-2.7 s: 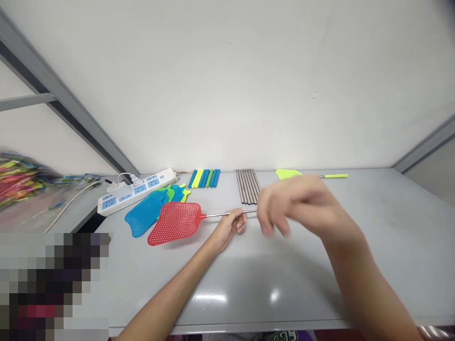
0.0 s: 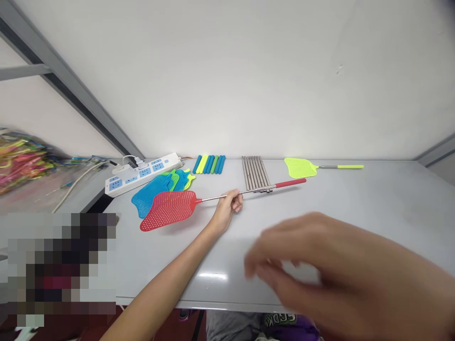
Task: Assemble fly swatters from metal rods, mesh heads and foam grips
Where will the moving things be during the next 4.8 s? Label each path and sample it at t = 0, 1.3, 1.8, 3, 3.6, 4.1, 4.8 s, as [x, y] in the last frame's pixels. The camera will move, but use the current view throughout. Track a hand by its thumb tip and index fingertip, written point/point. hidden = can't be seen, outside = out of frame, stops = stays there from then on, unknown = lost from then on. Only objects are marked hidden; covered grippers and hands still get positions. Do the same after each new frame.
red telescopic fly swatter: [226, 196] [227, 197] [227, 200] [221, 199] [219, 199] [209, 201] [221, 198]
left hand: [239, 191]/[240, 203] [240, 193]/[242, 205] [241, 195]/[243, 209] [212, 179]/[222, 194] [211, 176]/[214, 188] [198, 172]/[201, 183] [210, 174]/[213, 179]
right hand: [271, 259]/[257, 263] outside [283, 197]/[275, 187] [236, 219]/[237, 228] [237, 227]/[239, 237] [234, 235]/[237, 246] [244, 219]/[244, 234]

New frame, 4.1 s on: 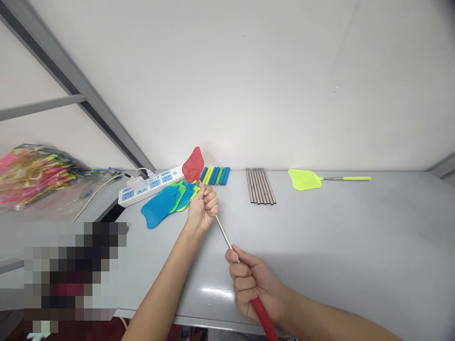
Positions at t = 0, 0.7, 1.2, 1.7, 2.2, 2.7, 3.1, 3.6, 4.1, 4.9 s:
red telescopic fly swatter: [213, 212] [225, 210] [238, 203] [235, 198] [233, 209] [233, 210] [225, 219] [230, 225] [227, 220] [223, 212]
left hand: [203, 183]/[206, 195] [214, 186]/[218, 191] [222, 190]/[228, 187] [219, 189]/[226, 184] [244, 205]/[244, 214] [241, 201]/[242, 221] [251, 210]/[246, 233] [257, 213]/[257, 239] [256, 217]/[247, 233] [245, 210]/[234, 220]
right hand: [237, 248]/[239, 260] [247, 231]/[247, 247] [267, 210]/[263, 213] [273, 205]/[265, 200] [268, 208]/[259, 207] [268, 206]/[264, 211] [262, 213]/[267, 225] [262, 213]/[271, 235] [260, 214]/[270, 238] [267, 209]/[281, 221]

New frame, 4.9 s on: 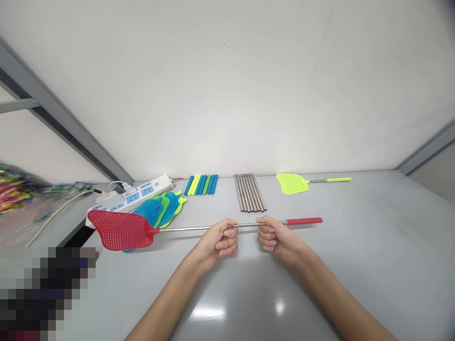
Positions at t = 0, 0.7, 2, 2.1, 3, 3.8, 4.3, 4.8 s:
red telescopic fly swatter: [212, 227] [210, 223] [199, 242] [200, 240] stops
left hand: [236, 222]/[224, 235] [224, 217]/[211, 230] [248, 226]/[244, 248] [248, 227]/[246, 248] [251, 227]/[244, 241] [251, 224]/[238, 236] [247, 222]/[235, 235] [243, 224]/[230, 238]
right hand: [259, 220]/[274, 232] [267, 213]/[282, 224] [250, 227]/[261, 247] [250, 228]/[261, 247] [255, 226]/[268, 239] [261, 219]/[272, 230] [271, 214]/[284, 224] [265, 216]/[275, 233]

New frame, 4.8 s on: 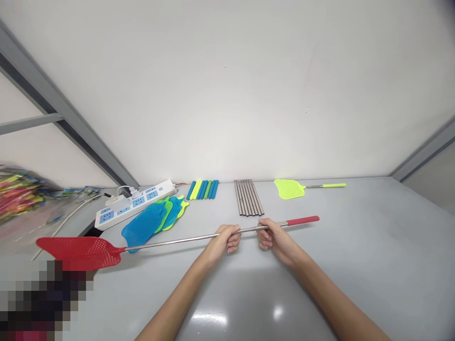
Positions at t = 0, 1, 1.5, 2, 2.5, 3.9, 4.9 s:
red telescopic fly swatter: [200, 238] [202, 243] [199, 243] [204, 233] [209, 223] [203, 230] [213, 234]
left hand: [241, 226]/[229, 239] [248, 230]/[239, 252] [246, 231]/[230, 251] [239, 225]/[223, 243] [229, 216]/[214, 231] [233, 220]/[225, 238] [239, 225]/[233, 248]
right hand: [261, 219]/[271, 235] [252, 231]/[267, 244] [260, 231]/[278, 247] [268, 224]/[288, 238] [276, 214]/[295, 226] [276, 219]/[291, 234] [279, 227]/[291, 247]

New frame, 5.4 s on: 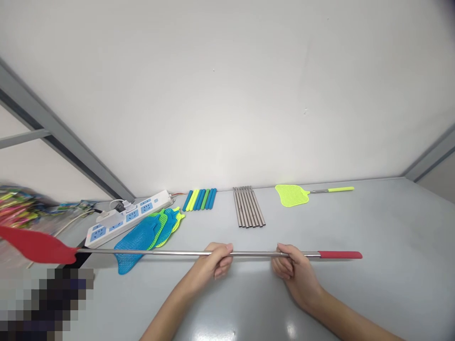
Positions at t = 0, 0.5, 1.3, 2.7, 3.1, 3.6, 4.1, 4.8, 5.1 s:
red telescopic fly swatter: [196, 253] [194, 252] [189, 252] [199, 249] [205, 254] [197, 254] [196, 251] [200, 253] [203, 251]
left hand: [233, 244]/[219, 266] [226, 242]/[209, 260] [226, 241]/[211, 259] [222, 240]/[209, 261] [230, 243]/[219, 264] [224, 239]/[214, 262] [221, 235]/[212, 257] [226, 236]/[217, 261] [225, 235]/[217, 261]
right hand: [280, 245]/[297, 270] [280, 237]/[298, 255] [283, 225]/[292, 245] [295, 215]/[305, 234] [297, 215]/[304, 231] [300, 215]/[311, 233] [299, 217]/[310, 234] [300, 217]/[307, 229] [301, 217]/[306, 228]

